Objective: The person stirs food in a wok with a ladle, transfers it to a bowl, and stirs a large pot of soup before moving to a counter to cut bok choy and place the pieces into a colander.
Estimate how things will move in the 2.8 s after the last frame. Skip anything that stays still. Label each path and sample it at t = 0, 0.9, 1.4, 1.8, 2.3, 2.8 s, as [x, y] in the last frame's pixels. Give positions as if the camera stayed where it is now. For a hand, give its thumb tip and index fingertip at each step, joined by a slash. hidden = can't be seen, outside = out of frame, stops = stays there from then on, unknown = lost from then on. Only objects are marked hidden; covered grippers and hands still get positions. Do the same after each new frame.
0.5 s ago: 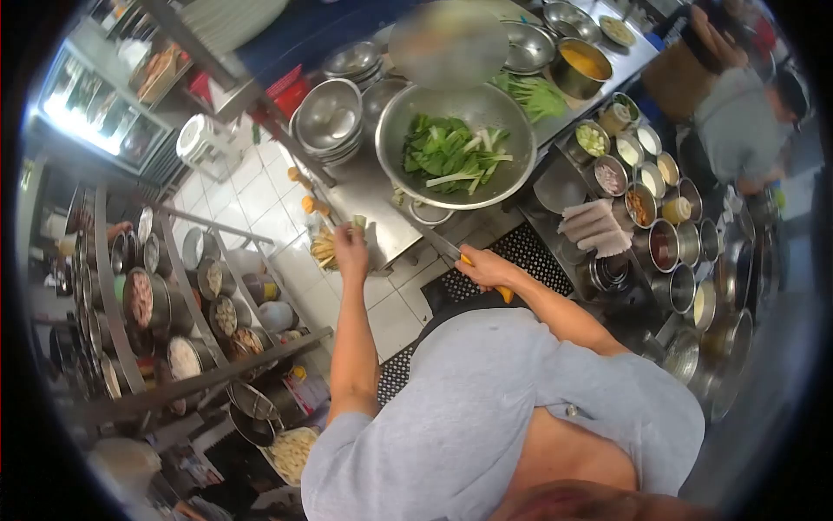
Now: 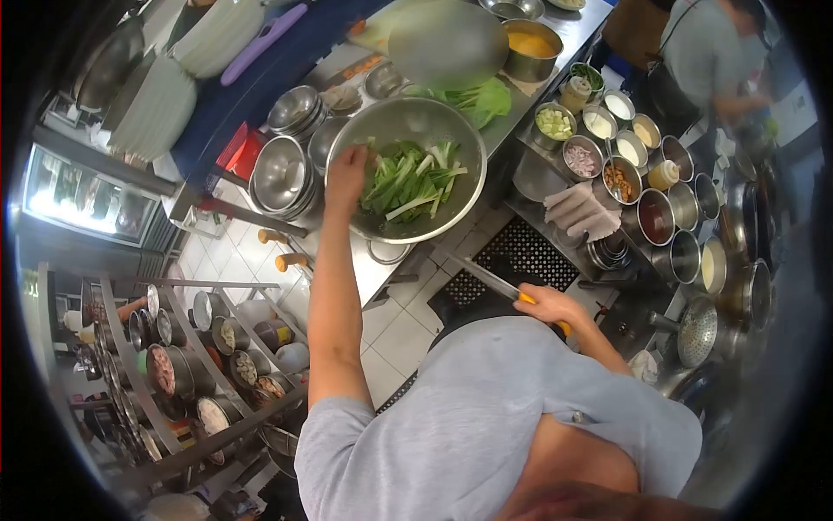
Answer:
knife with yellow handle: [508, 289] [569, 183] [538, 146] [536, 148] [540, 141] [533, 146]
whole bok choy with white base: hidden hidden hidden hidden [482, 92] [466, 34]
left hand: [363, 148]/[366, 152] [469, 89]/[469, 86] [478, 88]/[480, 77] [479, 88]/[479, 81] [470, 85]/[473, 76] [459, 34]/[455, 13]
right hand: [517, 306]/[524, 300] [576, 202]/[577, 208] [539, 159]/[541, 165] [538, 164]/[541, 171] [544, 159]/[547, 162] [535, 158]/[537, 161]

